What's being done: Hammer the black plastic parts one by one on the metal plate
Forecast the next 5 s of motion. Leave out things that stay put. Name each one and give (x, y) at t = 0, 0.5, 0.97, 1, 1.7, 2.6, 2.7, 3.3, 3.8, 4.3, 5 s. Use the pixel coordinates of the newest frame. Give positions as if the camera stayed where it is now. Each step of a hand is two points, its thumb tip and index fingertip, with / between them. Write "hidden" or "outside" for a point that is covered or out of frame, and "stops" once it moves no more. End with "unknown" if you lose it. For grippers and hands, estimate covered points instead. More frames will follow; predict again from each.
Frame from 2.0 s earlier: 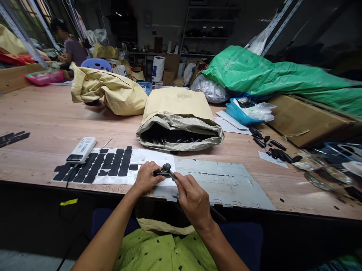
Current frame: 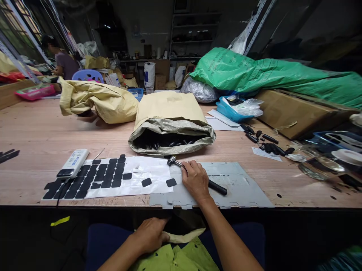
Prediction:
small hammer with black handle: (196, 176) (196, 175) (196, 176) (196, 176) (196, 176) (194, 182) (190, 185) (189, 189) (196, 179) stops
long black plastic part: hidden hidden hidden hidden hidden (155, 176) (156, 177) (156, 176) (156, 178) (169, 204) hidden
left hand: (169, 237)/(173, 221) (146, 143)/(142, 145) (146, 144)/(142, 146) (147, 146)/(143, 147) (150, 168)/(153, 167) (158, 179)/(157, 175) (158, 179)/(158, 176) (157, 180)/(158, 177) (158, 180)/(157, 176) (170, 206)/(170, 202) (159, 161)/(161, 160)
right hand: (184, 168)/(182, 164) (184, 168)/(182, 164) (184, 168)/(182, 164) (184, 168)/(182, 164) (183, 168)/(183, 166) (182, 171)/(179, 168) (179, 175)/(175, 169) (178, 181)/(172, 173) (184, 170)/(180, 165) stops

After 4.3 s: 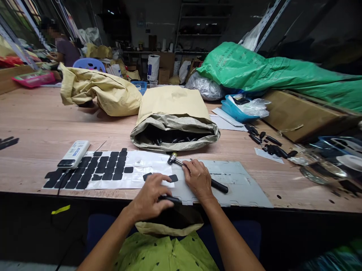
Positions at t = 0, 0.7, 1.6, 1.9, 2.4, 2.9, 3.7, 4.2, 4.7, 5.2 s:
small hammer with black handle: (197, 174) (198, 174) (197, 174) (198, 174) (195, 177) (187, 185) (196, 170) stops
long black plastic part: hidden hidden (156, 166) (154, 171) (155, 172) (155, 171) (156, 173) (170, 207) hidden hidden
left hand: (171, 201)/(172, 198) (162, 156)/(163, 156) (155, 168)/(154, 166) (156, 174)/(156, 168) (157, 175)/(157, 171) (157, 174)/(158, 171) (157, 174)/(157, 171) (168, 209)/(170, 204) (170, 184)/(171, 183) (153, 144)/(157, 140)
right hand: (185, 166)/(183, 163) (185, 167)/(184, 164) (185, 167)/(183, 164) (185, 167)/(183, 163) (183, 167)/(180, 165) (174, 176)/(169, 171) (185, 161)/(182, 158) stops

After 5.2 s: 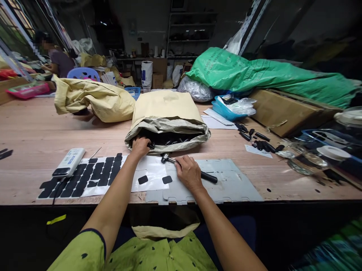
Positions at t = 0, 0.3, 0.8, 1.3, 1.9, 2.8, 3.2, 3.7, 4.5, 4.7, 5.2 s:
small hammer with black handle: (189, 169) (188, 169) (189, 169) (184, 173) (181, 180) (188, 171) (188, 171) (188, 171) (189, 171) (188, 170) (181, 180)
long black plastic part: (149, 145) (150, 149) (152, 172) (152, 171) (153, 173) (153, 173) (167, 217) hidden hidden hidden hidden
left hand: (147, 147)/(151, 144) (152, 152)/(153, 150) (153, 174)/(153, 169) (152, 174)/(152, 171) (153, 174)/(153, 171) (153, 176)/(153, 174) (162, 219)/(166, 212) (162, 171)/(161, 170) (156, 171)/(153, 169) (156, 174)/(154, 171) (156, 175)/(154, 171)
right hand: (177, 163)/(175, 161) (177, 163)/(175, 161) (177, 164)/(176, 160) (173, 167)/(169, 163) (170, 173)/(165, 167) (177, 164)/(174, 161) (177, 164)/(175, 161) (176, 164)/(175, 162) (176, 165)/(175, 162) (176, 164)/(174, 161) (170, 173)/(164, 165)

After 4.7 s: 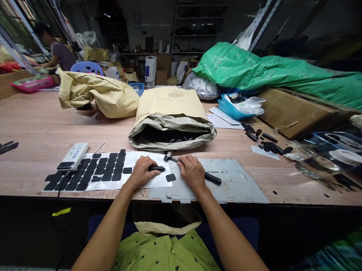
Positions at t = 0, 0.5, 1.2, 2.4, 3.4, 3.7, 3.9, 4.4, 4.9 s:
small hammer with black handle: (192, 169) (186, 179) (191, 180) (194, 168) (194, 166) (194, 167) (195, 167) (182, 181) (187, 181)
long black plastic part: (156, 169) (155, 169) (155, 169) (165, 211) hidden hidden hidden hidden hidden
long black plastic part: hidden hidden hidden hidden (167, 136) (157, 168) (157, 170) (153, 169) (155, 170)
left hand: (160, 171)/(157, 168) (159, 172)/(158, 169) (159, 171)/(158, 169) (162, 212)/(164, 208) (168, 141)/(167, 140) (156, 169)/(156, 167) (157, 173)/(157, 168) (156, 172)/(154, 172) (156, 172)/(156, 169)
right hand: (180, 162)/(178, 159) (174, 171)/(168, 163) (178, 171)/(172, 164) (182, 159)/(180, 154) (181, 159)/(180, 155) (181, 159)/(180, 155) (183, 158)/(180, 153) (168, 172)/(161, 166) (174, 171)/(168, 164)

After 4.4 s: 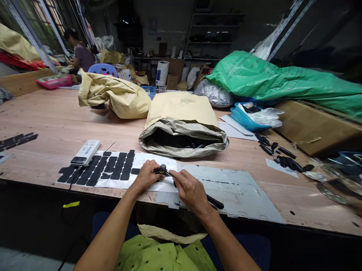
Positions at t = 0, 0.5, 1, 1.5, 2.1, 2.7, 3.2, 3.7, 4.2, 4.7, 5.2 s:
small hammer with black handle: (191, 187) (196, 188) (202, 173) (200, 172) (201, 173) (200, 171) (199, 172) (199, 172) (196, 183) (194, 190) (200, 182)
long black plastic part: (160, 172) (163, 173) (165, 173) (176, 221) hidden hidden hidden hidden hidden hidden hidden
left hand: (163, 175)/(161, 175) (163, 175)/(164, 172) (164, 175)/(164, 173) (173, 223)/(173, 218) (174, 168)/(174, 165) (165, 141)/(164, 140) (167, 144)/(167, 139) (165, 174)/(165, 170) (165, 176)/(165, 173) stops
right hand: (176, 177)/(170, 169) (183, 176)/(177, 169) (188, 163)/(186, 159) (188, 164)/(186, 159) (189, 164)/(186, 160) (189, 164)/(186, 159) (188, 164)/(186, 159) (187, 163)/(186, 159) (184, 171)/(180, 165) (181, 178)/(174, 170) (188, 169)/(184, 162)

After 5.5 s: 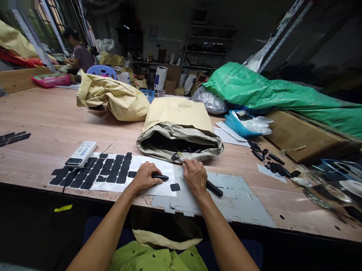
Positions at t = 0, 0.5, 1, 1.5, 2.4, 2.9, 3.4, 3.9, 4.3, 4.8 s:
small hammer with black handle: (196, 175) (196, 175) (196, 175) (195, 174) (198, 180) (189, 192) (197, 185) (196, 174) stops
long black plastic part: (159, 177) (167, 223) hidden hidden hidden hidden hidden hidden hidden hidden
long black plastic part: hidden hidden hidden hidden (162, 175) (160, 175) (162, 175) (163, 176) (169, 224) hidden
left hand: (162, 180)/(161, 176) (166, 226)/(168, 221) (168, 164)/(169, 158) (163, 144)/(161, 144) (160, 178)/(163, 174) (161, 176)/(162, 176) (160, 177)/(162, 175) (161, 179)/(163, 176) (165, 225)/(171, 219) (170, 175)/(170, 175)
right hand: (186, 163)/(184, 160) (185, 165)/(184, 162) (185, 165)/(183, 162) (185, 165)/(183, 161) (185, 167)/(181, 161) (175, 181)/(169, 173) (184, 174)/(179, 166) (184, 165)/(181, 160) stops

